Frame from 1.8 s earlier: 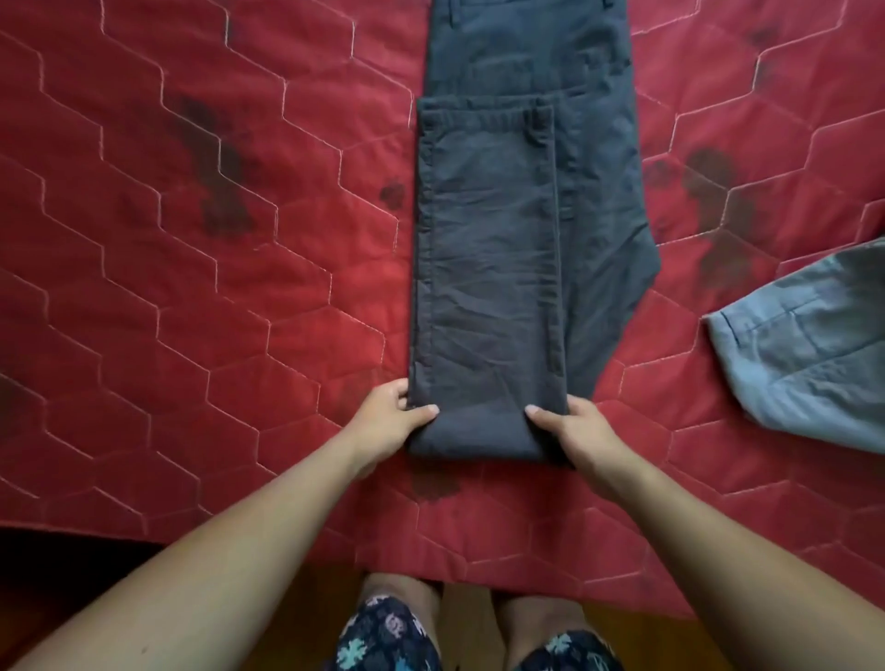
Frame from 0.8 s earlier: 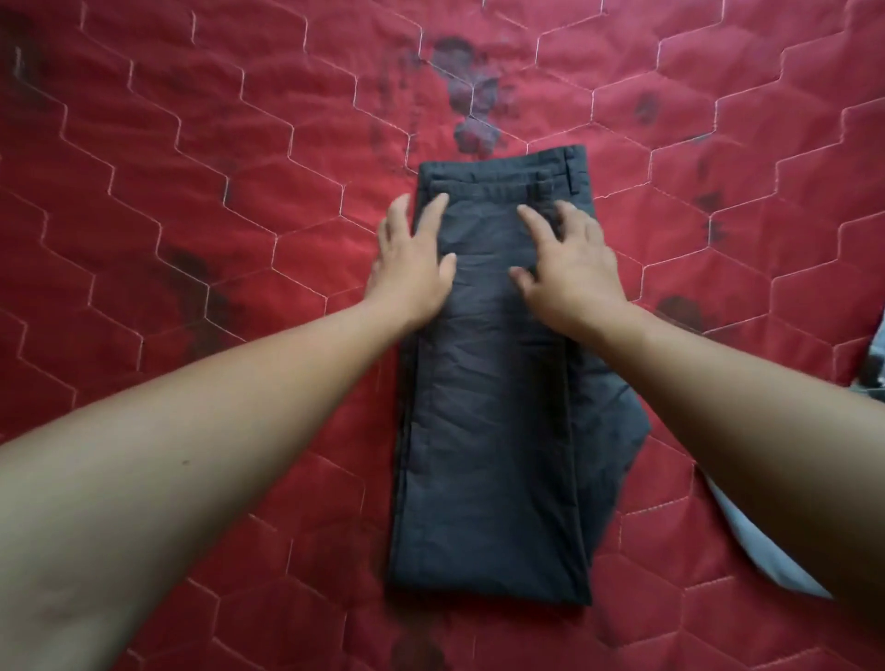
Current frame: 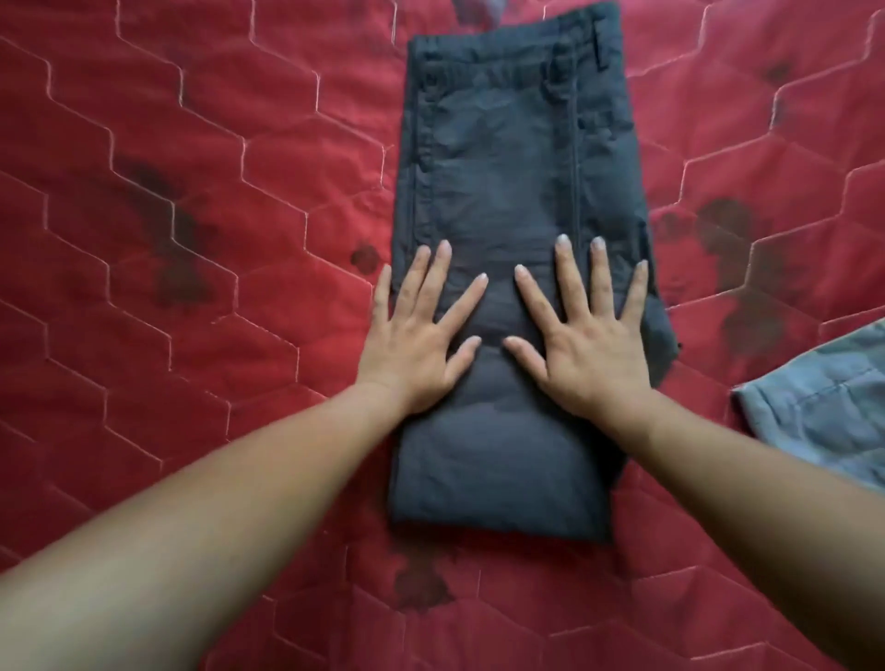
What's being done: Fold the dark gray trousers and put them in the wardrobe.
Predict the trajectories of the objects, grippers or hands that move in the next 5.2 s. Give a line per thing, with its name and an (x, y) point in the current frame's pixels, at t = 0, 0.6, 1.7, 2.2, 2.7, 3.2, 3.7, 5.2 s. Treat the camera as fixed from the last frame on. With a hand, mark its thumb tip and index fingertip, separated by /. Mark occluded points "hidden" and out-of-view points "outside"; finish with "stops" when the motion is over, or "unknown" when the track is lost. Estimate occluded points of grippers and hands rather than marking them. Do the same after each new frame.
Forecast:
dark gray trousers: (514, 277) (515, 267) (524, 289) (522, 286) (511, 278) (516, 286) (518, 296) (511, 297)
left hand: (471, 343)/(475, 280) (460, 443)/(465, 384) (518, 344)/(509, 270) (509, 346)/(501, 281) (481, 166)/(473, 101) (460, 332)/(462, 276) (448, 483)/(448, 420) (422, 347)/(426, 334)
right hand: (510, 339)/(527, 270) (493, 443)/(504, 382) (666, 322)/(689, 309) (541, 350)/(555, 280) (490, 169)/(514, 100) (501, 372)/(503, 312) (526, 499)/(533, 438) (579, 362)/(567, 354)

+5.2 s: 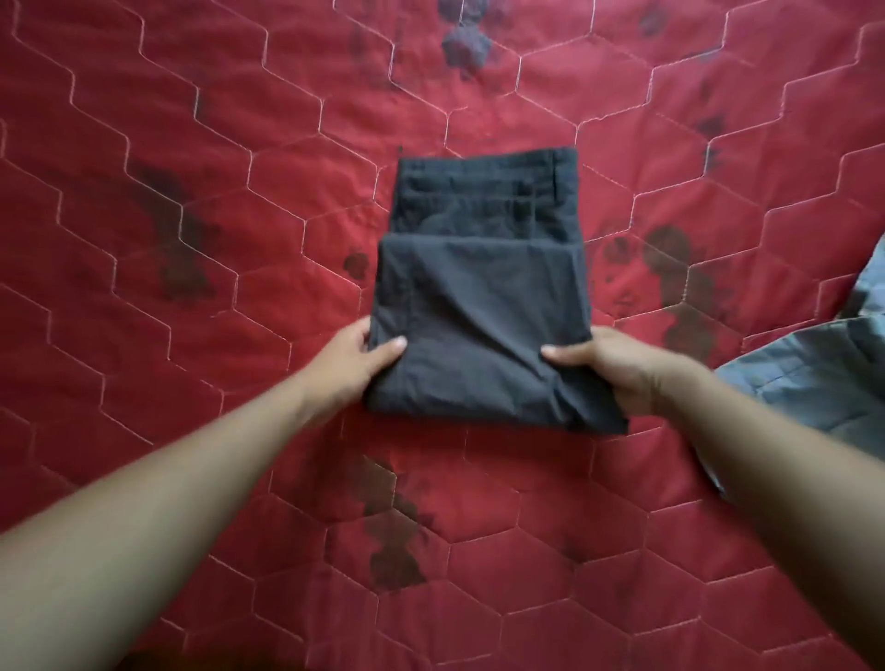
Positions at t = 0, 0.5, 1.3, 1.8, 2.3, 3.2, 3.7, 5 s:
dark gray trousers: (484, 304) (487, 294) (478, 311) (472, 458) (482, 479) (497, 305) (489, 311) (500, 304)
left hand: (404, 346)/(408, 335) (392, 278)/(378, 260) (455, 220)/(447, 164) (432, 384)/(439, 320) (399, 380)/(407, 367) (457, 336)/(459, 281) (467, 280)/(468, 227) (389, 266)/(413, 193)
right hand: (541, 363)/(532, 357) (565, 271)/(569, 242) (480, 227)/(501, 170) (528, 407)/(518, 342) (552, 403)/(549, 389) (495, 355)/(510, 297) (508, 283)/(525, 228) (626, 260)/(625, 199)

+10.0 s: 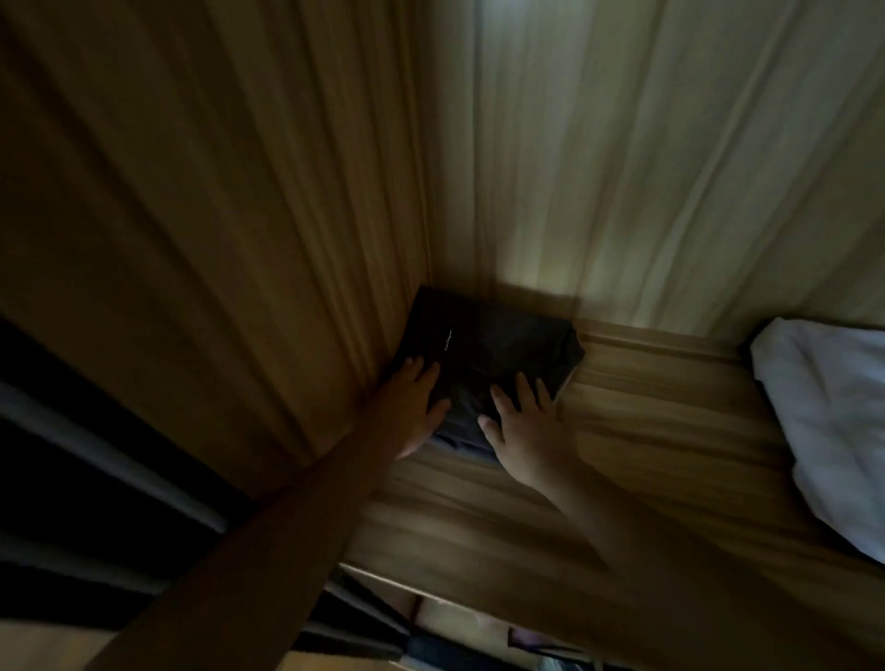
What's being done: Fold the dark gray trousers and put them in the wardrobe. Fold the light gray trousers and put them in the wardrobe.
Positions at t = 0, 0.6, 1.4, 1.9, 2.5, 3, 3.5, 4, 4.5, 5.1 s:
dark gray trousers: (481, 371) (348, 590) hidden hidden hidden hidden hidden hidden hidden hidden
left hand: (446, 398)/(431, 361) outside unknown
right hand: (480, 414)/(494, 385) outside unknown

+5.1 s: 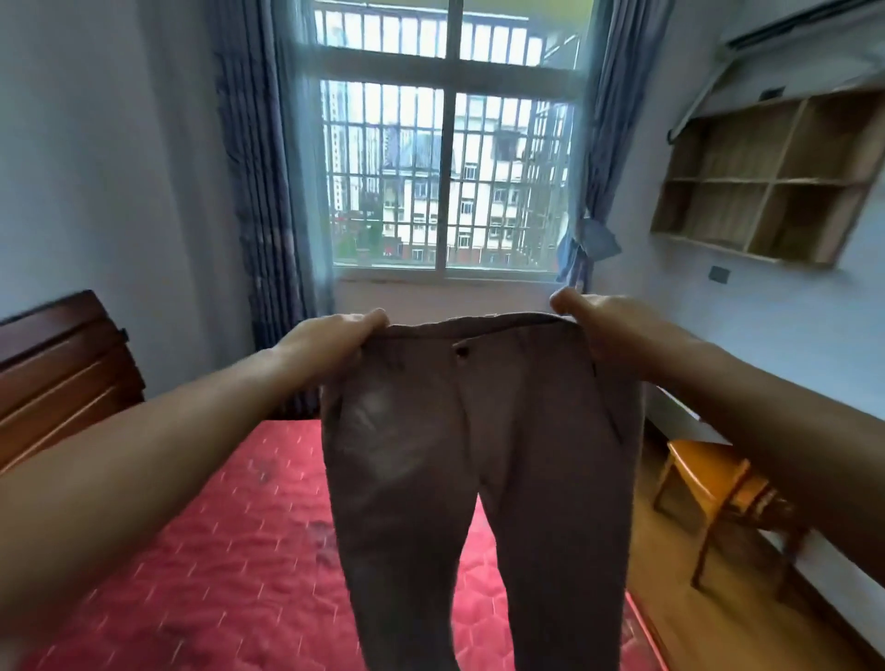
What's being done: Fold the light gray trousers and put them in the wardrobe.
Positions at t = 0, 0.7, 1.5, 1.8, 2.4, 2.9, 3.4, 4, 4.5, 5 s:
light gray trousers: (481, 477) (423, 481) (432, 425) (433, 437) (442, 456) (444, 432) (479, 404) (470, 392) (408, 373) (411, 369)
left hand: (356, 351)/(376, 336) (308, 381)/(300, 367) (340, 272)/(299, 281) (441, 297)/(435, 307) (409, 328)/(416, 315) (373, 304)/(394, 269) (387, 287)/(445, 226) (479, 256)/(479, 241) (431, 204)/(429, 188) (383, 200)/(391, 184)
right hand: (570, 338)/(556, 310) (539, 323)/(532, 321) (530, 272)/(552, 287) (445, 305)/(460, 309) (496, 357)/(498, 343) (507, 304)/(494, 286) (489, 256)/(485, 215) (508, 257)/(507, 246) (500, 387)/(497, 408) (501, 367)/(496, 359)

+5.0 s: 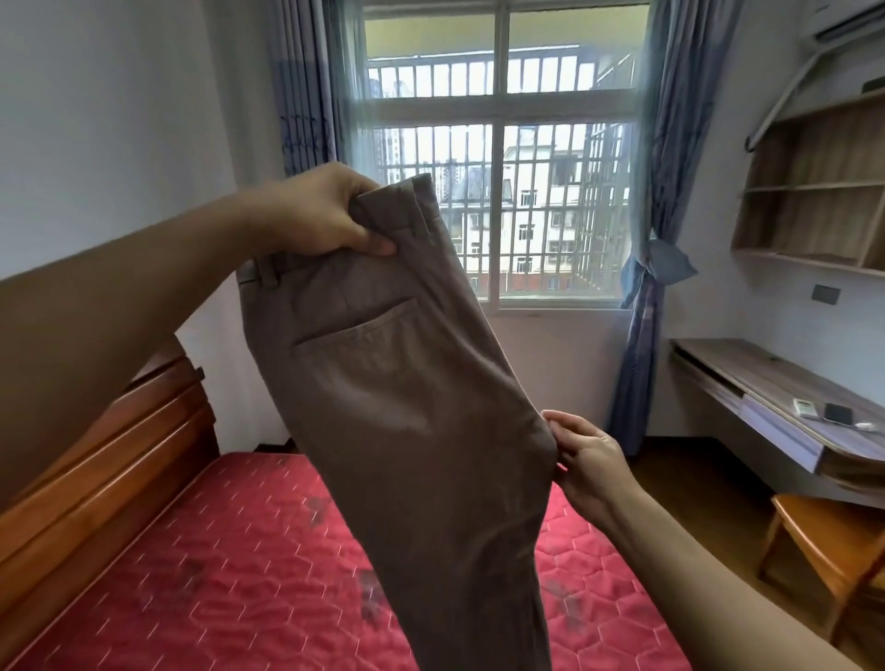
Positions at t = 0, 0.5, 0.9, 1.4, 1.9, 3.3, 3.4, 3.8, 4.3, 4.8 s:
light gray trousers: (429, 443) (433, 479) (370, 461) (405, 503) (448, 520) (485, 645) outside outside outside outside
left hand: (394, 251)/(404, 233) (462, 292)/(463, 273) (398, 236)/(394, 224) (410, 330)/(397, 312) (357, 302)/(369, 279) (451, 510)/(446, 489) (449, 533)/(446, 518) outside outside outside
right hand: (545, 429)/(539, 419) (462, 302)/(461, 298) (512, 524)/(502, 516) (469, 313)/(477, 330) (586, 326)/(571, 330) (514, 524)/(521, 507) (509, 549)/(516, 536) outside outside outside

